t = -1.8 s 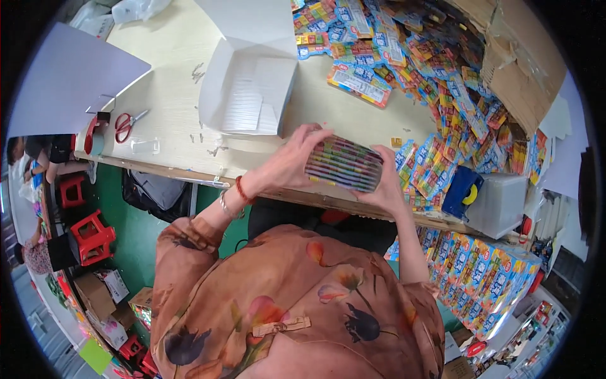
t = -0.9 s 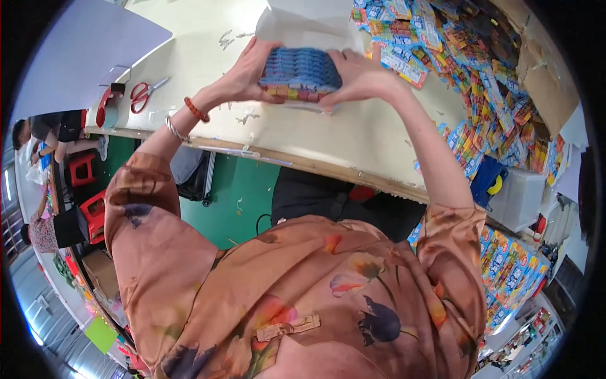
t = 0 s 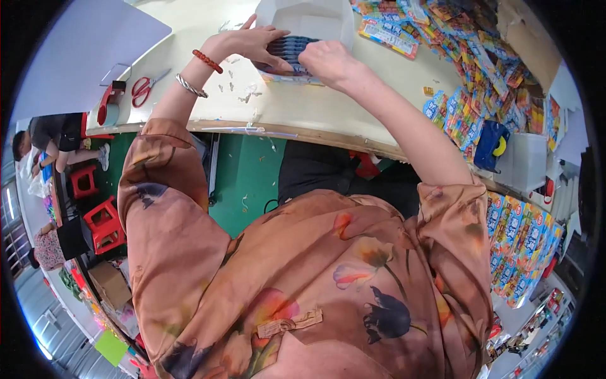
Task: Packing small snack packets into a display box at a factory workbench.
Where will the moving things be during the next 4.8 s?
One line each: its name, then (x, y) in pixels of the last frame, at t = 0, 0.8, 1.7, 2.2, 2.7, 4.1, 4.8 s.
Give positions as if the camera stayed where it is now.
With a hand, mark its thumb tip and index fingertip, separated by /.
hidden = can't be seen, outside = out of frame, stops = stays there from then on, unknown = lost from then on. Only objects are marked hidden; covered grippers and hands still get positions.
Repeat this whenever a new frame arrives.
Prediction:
white cardboard display box: (303, 43) (302, 36) (281, 42) stops
stack of colorful snack packets: (292, 54) (303, 64) (284, 56) stops
left hand: (283, 71)/(288, 32) (279, 96)/(300, 35) (441, 20)/(428, 19) outside outside (378, 59)/(358, 39) (380, 58)/(355, 43)
right hand: (312, 64)/(312, 65) (327, 45)/(341, 31) (468, 19)/(473, 13) (461, 11)/(461, 9) (446, 10)/(452, 5) (418, 68)/(414, 51) (428, 56)/(435, 59)

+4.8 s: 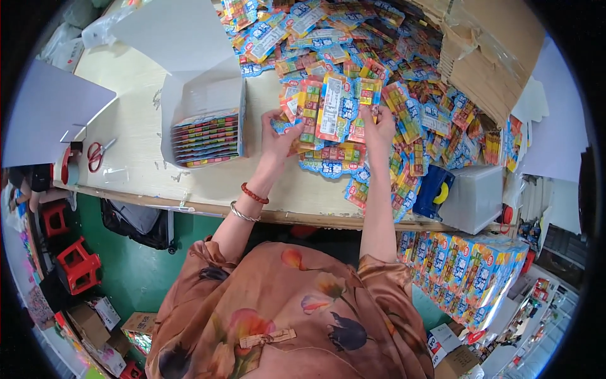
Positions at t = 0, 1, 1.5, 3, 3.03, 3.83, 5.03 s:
stack of colorful snack packets: (287, 123) (288, 155) (305, 153) (292, 145) (292, 145) (309, 146) (316, 163)
left hand: (302, 124)/(280, 106) (311, 168)/(280, 147) (291, 151)/(284, 141) (301, 148)/(285, 129) (300, 148)/(285, 130) (315, 152)/(297, 130) (307, 184)/(280, 125)
right hand: (360, 108)/(370, 108) (358, 142)/(360, 135) (300, 164)/(310, 155) (345, 144)/(353, 135) (343, 143)/(353, 133) (326, 156)/(330, 145) (326, 181)/(334, 137)

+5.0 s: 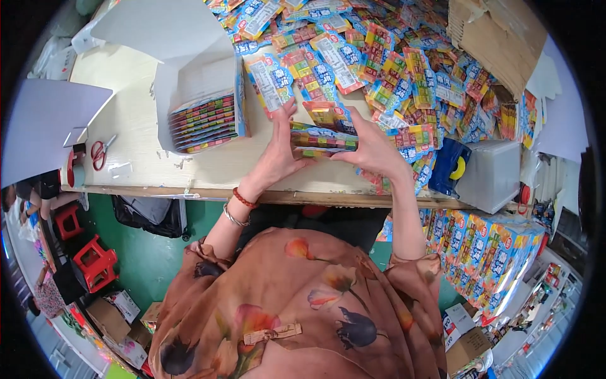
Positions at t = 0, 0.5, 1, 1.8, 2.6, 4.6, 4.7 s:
stack of colorful snack packets: (323, 138) (325, 149) (325, 145) (317, 156) (307, 152) (321, 160) (321, 160)
left hand: (315, 162)/(280, 101) (309, 164)/(308, 128) (314, 163)/(294, 104) (301, 169)/(296, 133) (301, 170)/(263, 126) (308, 178)/(295, 141) (309, 178)/(295, 140)
right hand: (334, 157)/(341, 110) (359, 112)/(355, 108) (351, 133)/(352, 121) (367, 102)/(369, 97) (316, 136)/(316, 135) (351, 94)/(341, 70) (351, 97)/(340, 76)

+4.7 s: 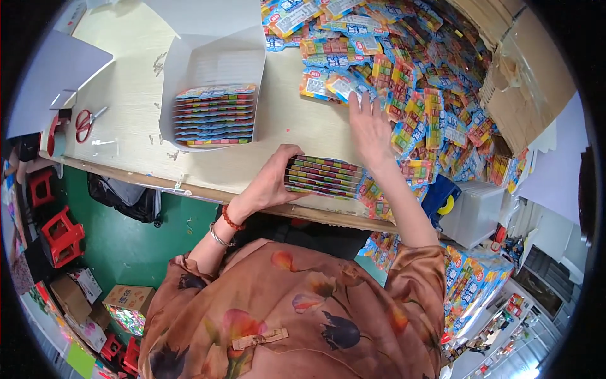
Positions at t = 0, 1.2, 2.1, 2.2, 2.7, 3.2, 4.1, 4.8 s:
stack of colorful snack packets: (324, 177) (308, 180) (311, 177) (311, 177) (311, 175) (313, 176) (321, 174) (312, 171)
blue snack packet with white label: (352, 88) (357, 126) (381, 144) stops
colorful snack packet: (416, 172) (416, 172) (392, 164) (390, 164) (412, 140) (322, 146) hidden hidden
left hand: (308, 192)/(303, 153) (293, 204)/(281, 147) (297, 205)/(292, 146) (296, 204)/(293, 145) (295, 195)/(294, 140) (301, 198)/(275, 122) (305, 191)/(293, 115) (291, 193)/(274, 119)
right hand: (362, 118)/(358, 95) (356, 134)/(352, 106) (399, 172)/(425, 150) (401, 174)/(425, 156) (440, 150)/(440, 143) (308, 127)/(316, 122) (367, 170)/(341, 159) (369, 189)/(362, 148)

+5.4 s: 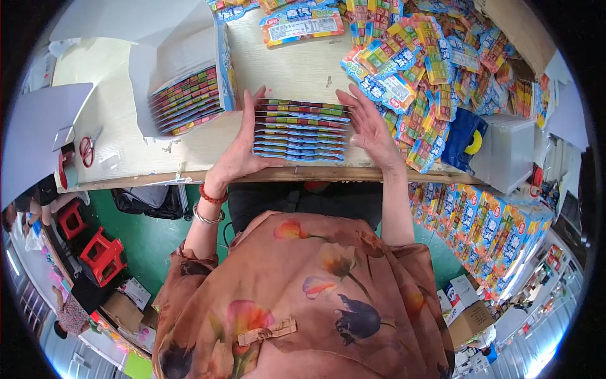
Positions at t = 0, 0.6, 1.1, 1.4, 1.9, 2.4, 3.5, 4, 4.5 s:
stack of colorful snack packets: (300, 131) (302, 128) (303, 126) (303, 127) (304, 122) (305, 120) (306, 129) (261, 138) (165, 41)
left hand: (287, 162)/(245, 88) (289, 157)/(248, 85) (288, 156)/(250, 84) (288, 156)/(251, 85) (288, 155)/(249, 87) (291, 155)/(257, 85) (290, 151)/(274, 97) (248, 174)/(209, 104) (169, 75)/(140, 31)
right hand: (350, 143)/(351, 86) (346, 140)/(352, 87) (345, 135)/(351, 87) (346, 130)/(351, 89) (345, 114)/(348, 96) (346, 113)/(349, 93) (346, 121)/(347, 102) (323, 115)/(320, 73) (188, 59)/outside

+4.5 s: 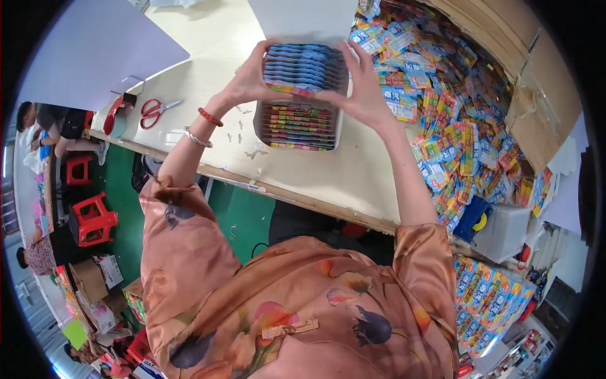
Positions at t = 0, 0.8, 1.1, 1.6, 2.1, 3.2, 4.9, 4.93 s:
white cardboard display box: (300, 102) (300, 102) (300, 102) (300, 102) (306, 100) (330, 145) (314, 143) (314, 143)
stack of colorful snack packets: (299, 125) (299, 125) (299, 125) (299, 125) (299, 125) (323, 173) (298, 159) (298, 159)
stack of colorful snack packets: (304, 69) (301, 81) (302, 84) (307, 77) (311, 78) (341, 114) (337, 128) (337, 128)
left hand: (291, 97)/(280, 44) (293, 111)/(291, 49) (275, 87)/(294, 60) (278, 90)/(288, 83) (284, 94)/(283, 93) (341, 159)/(342, 127) (263, 125)/(268, 114) (264, 122)/(269, 112)
right hand: (319, 95)/(342, 42) (319, 97)/(304, 59) (319, 92)/(304, 63) (331, 93)/(324, 81) (324, 98)/(328, 95) (354, 148)/(348, 137) (318, 100)/(318, 97) (318, 100)/(318, 97)

